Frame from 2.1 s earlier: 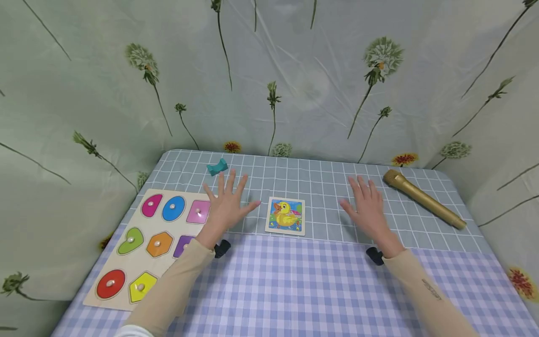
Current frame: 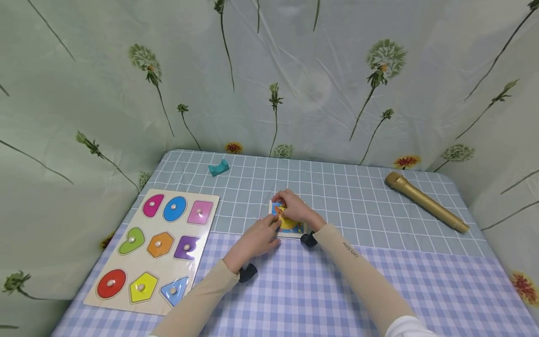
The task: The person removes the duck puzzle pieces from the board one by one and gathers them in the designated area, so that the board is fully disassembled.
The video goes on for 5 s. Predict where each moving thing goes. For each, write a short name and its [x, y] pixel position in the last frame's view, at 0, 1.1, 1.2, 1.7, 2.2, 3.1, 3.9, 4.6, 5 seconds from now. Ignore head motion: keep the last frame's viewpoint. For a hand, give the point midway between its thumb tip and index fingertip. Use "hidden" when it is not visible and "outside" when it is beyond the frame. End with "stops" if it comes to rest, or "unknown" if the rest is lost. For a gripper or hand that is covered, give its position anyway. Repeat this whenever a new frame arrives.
blue puzzle piece with orange duck beak: [277, 207] [322, 205] stops
puzzle piece with yellow duck head: [287, 208] [287, 208] [287, 208] [287, 208] [287, 208] [287, 208] [334, 205] stops
right hand: [276, 208] [321, 201] [320, 202] [320, 204] [297, 204] [284, 205] [335, 201] [333, 204] [298, 209]

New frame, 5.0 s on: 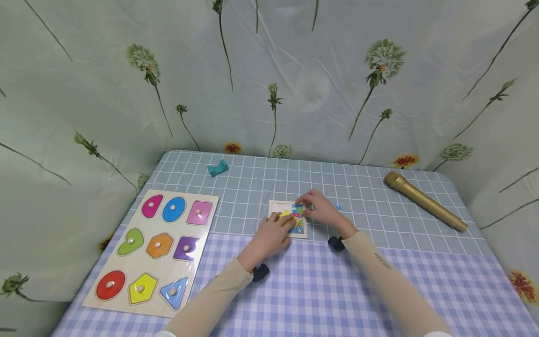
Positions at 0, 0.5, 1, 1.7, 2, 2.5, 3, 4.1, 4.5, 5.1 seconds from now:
blue and green corner puzzle piece: [298, 210] [298, 210] [298, 209] [326, 204] [347, 209] [345, 209] hidden [344, 208] stops
puzzle piece with duck tail and pink flower: [299, 220] [299, 220] [299, 220] [299, 220] [299, 220] [299, 220] [299, 220] [299, 218] [299, 218] [345, 220]
right hand: [298, 209] [292, 212] [293, 213] [325, 199] [345, 204] [343, 205] [333, 202] [298, 217] [298, 214] [344, 215]

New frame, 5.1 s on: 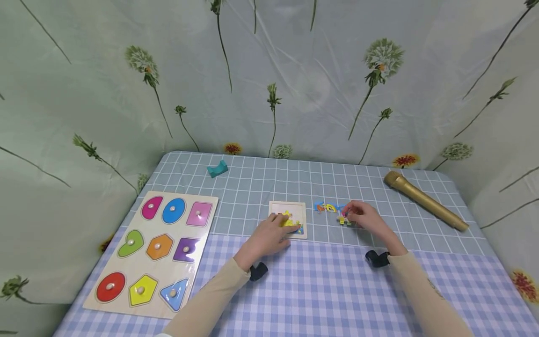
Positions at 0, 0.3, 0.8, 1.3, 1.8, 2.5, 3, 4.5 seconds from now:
yellow duck body puzzle piece: [288, 218] [288, 218] [288, 218] [288, 218] [286, 218] [309, 213] [336, 218] [333, 219]
left hand: [293, 235] [293, 235] [289, 236] [288, 236] [288, 237] [288, 237] [288, 237] [279, 239]
right hand: [344, 215] [347, 219] [345, 219] [298, 217] [289, 217] [309, 207] [337, 213] [281, 217]

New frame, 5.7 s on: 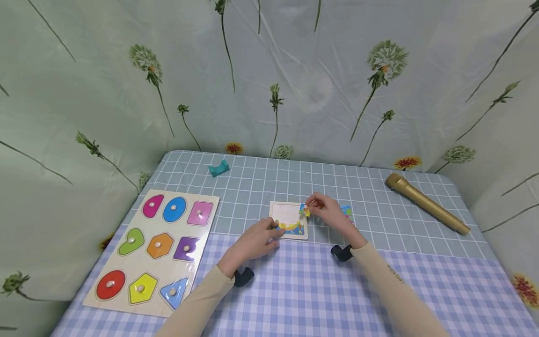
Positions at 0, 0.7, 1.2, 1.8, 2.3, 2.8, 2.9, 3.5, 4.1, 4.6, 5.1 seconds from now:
blue and yellow duck chest puzzle piece: [305, 212] [321, 219] [321, 219] hidden hidden [321, 219] stops
blue water corner puzzle piece: [299, 230] [299, 230] [299, 230] [298, 230] [299, 229] [328, 232] [337, 233] [351, 234] stops
right hand: [306, 208] [321, 217] [320, 217] [296, 229] [297, 228] [327, 226] [337, 227] [352, 232] [339, 229] [291, 228] [288, 228]

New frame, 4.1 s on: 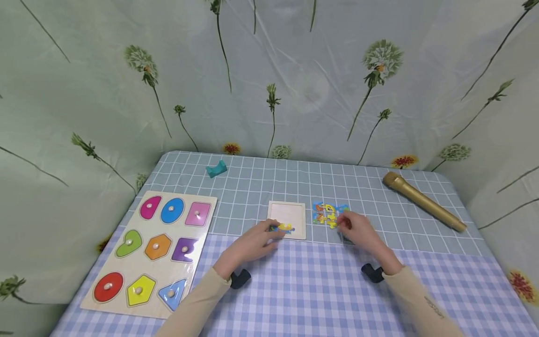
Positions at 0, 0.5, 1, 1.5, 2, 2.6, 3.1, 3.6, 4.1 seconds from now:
yellow and blue duck belly puzzle piece: [287, 228] [286, 228] [285, 228] [296, 227] [332, 232] stops
left hand: [279, 241] [276, 242] [276, 242] [275, 243] [275, 243] [275, 242] [270, 241] [263, 243] [263, 243]
right hand: [337, 228] [289, 228] [286, 227] [298, 222] [334, 230] [333, 233] [332, 231] [283, 226] [273, 226]

